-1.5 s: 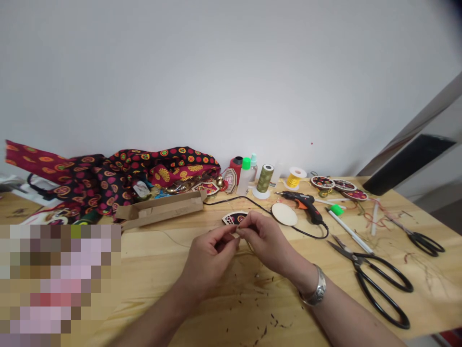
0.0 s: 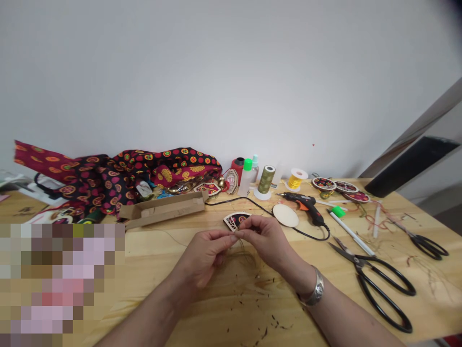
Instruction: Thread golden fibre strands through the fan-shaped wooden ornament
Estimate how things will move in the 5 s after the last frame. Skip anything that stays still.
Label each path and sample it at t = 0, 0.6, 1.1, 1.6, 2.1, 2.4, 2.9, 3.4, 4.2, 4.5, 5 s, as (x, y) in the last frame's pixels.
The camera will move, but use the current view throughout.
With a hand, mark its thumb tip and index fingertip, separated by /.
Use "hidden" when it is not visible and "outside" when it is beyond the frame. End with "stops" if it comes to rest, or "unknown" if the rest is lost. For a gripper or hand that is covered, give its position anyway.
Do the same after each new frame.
golden fibre strands: (240, 243) (238, 243) (235, 241) (225, 258) (239, 245) (238, 247) (234, 246) (235, 247) stops
left hand: (239, 236)/(241, 238) (238, 235)/(239, 239) (232, 227)/(234, 238) (231, 229)/(225, 239) (239, 236)/(236, 246) (239, 236)/(238, 247) (236, 234)/(234, 244) (239, 235)/(238, 245) (240, 238)/(238, 245) (241, 239)/(239, 244) (235, 233)/(236, 237)
right hand: (238, 232)/(239, 234) (237, 233)/(234, 229) (246, 241)/(248, 254) (232, 279)/(237, 291) (238, 228)/(243, 232) (237, 226)/(240, 230) (235, 232)/(232, 235) (237, 230)/(241, 238) (241, 226)/(243, 233) stops

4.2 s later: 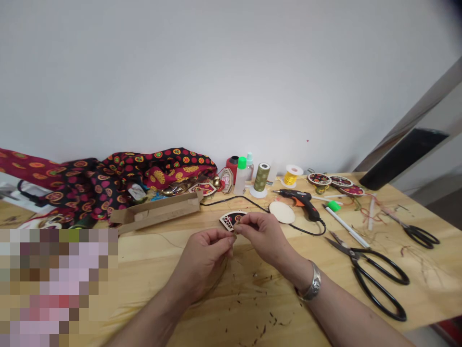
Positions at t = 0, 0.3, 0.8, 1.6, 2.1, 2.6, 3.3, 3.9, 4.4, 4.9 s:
golden fibre strands: (232, 251) (232, 251) (232, 251) (243, 238) (242, 239) (236, 240) (239, 240) (237, 240) stops
left hand: (235, 238)/(233, 245) (236, 238)/(235, 244) (231, 233)/(231, 237) (241, 248)/(245, 249) (239, 247)/(247, 253) (177, 217)/(182, 223) (236, 236)/(241, 228) (236, 235)/(237, 241) stops
right hand: (236, 226)/(239, 233) (237, 226)/(239, 231) (239, 225)/(240, 229) (242, 218)/(245, 224) (239, 218)/(246, 225) (245, 215)/(251, 222) (237, 226)/(241, 234) (237, 231)/(239, 237) stops

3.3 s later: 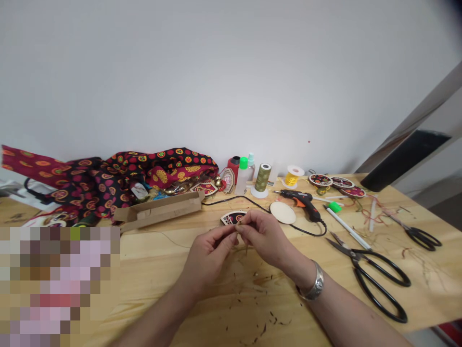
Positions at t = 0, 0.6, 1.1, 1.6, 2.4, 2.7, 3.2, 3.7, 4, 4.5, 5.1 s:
golden fibre strands: (240, 239) (238, 240) (236, 238) (235, 238) (233, 239) (232, 238) (223, 248) (230, 241) (235, 242) stops
left hand: (237, 236)/(242, 227) (237, 234)/(238, 241) (236, 235)/(235, 237) (236, 235)/(238, 238) (233, 230)/(230, 238) (229, 229)/(228, 233) (225, 226)/(222, 230) (232, 230)/(230, 234) (235, 234)/(237, 237) (239, 235)/(241, 238) (238, 234)/(240, 234)
right hand: (238, 226)/(242, 234) (238, 230)/(240, 236) (238, 230)/(239, 238) (237, 231)/(240, 237) (239, 224)/(235, 234) (244, 224)/(242, 233) (231, 264)/(226, 271) (233, 228)/(232, 221) (233, 229)/(234, 231) (236, 223)/(240, 230) (240, 224)/(241, 231)

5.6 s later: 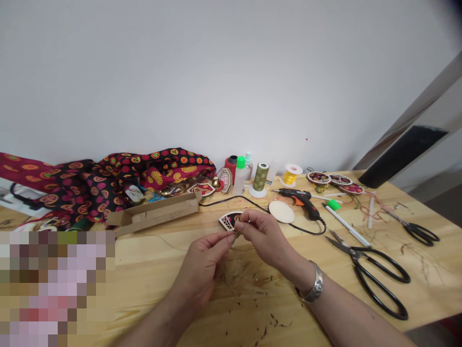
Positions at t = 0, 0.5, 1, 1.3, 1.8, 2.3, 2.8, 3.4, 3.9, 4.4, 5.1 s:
golden fibre strands: (235, 244) (234, 246) (235, 246) (235, 246) (233, 245) (229, 256) (233, 255) stops
left hand: (235, 237)/(239, 235) (233, 234)/(238, 235) (235, 237)/(239, 239) (237, 237)/(241, 238) (233, 234)/(236, 239) (226, 228)/(226, 232) (231, 232)/(233, 232) (233, 233)/(234, 235) stops
right hand: (237, 224)/(238, 232) (236, 225)/(236, 232) (235, 228)/(237, 234) (235, 229)/(237, 236) (235, 227)/(233, 236) (246, 255)/(248, 270) (237, 216)/(231, 222) (230, 232)/(229, 233) (235, 228)/(234, 232) (237, 227)/(234, 232) (233, 226)/(236, 237)

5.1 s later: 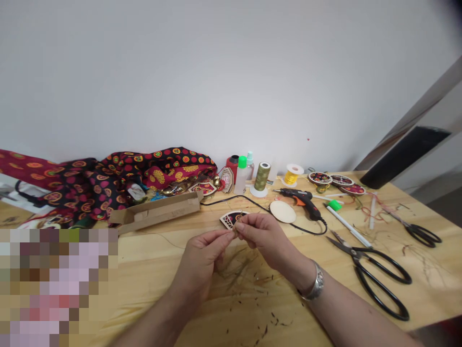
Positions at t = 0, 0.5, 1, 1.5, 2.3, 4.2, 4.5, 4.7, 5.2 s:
long shallow cardboard box: (160, 211) (160, 211) (160, 211) (160, 211) (160, 211) (160, 211) (160, 211) (159, 236) (158, 230)
left hand: (234, 233)/(237, 236) (231, 230)/(233, 234) (233, 231)/(235, 238) (234, 235)/(235, 236) (243, 242)/(241, 243) unknown
right hand: (235, 225)/(238, 236) (232, 231)/(232, 233) (235, 228)/(238, 231) (244, 217)/(245, 221) (239, 225)/(243, 229) (243, 217)/(248, 222) stops

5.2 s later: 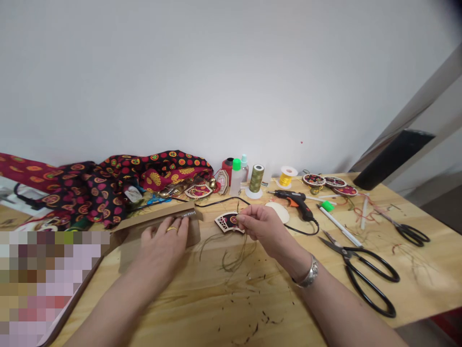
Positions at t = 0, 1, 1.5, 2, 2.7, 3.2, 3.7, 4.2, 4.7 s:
long shallow cardboard box: (153, 231) (164, 207) (166, 211) (179, 197) (178, 202) stops
left hand: (170, 240)/(187, 218) (166, 221)/(182, 209) (173, 220)/(189, 218) (191, 203)/(197, 205) (209, 207)/(208, 186) (231, 222)/(236, 209) (232, 228)/(237, 228) (233, 229)/(233, 229) (230, 232)/(229, 236)
right hand: (237, 217)/(240, 222) (237, 216)/(242, 222) (238, 216)/(242, 221) (237, 215)/(241, 221) (237, 214)/(242, 220) (233, 222)/(237, 229) (231, 221)/(236, 226) (231, 224)/(234, 228) (231, 225)/(234, 228)

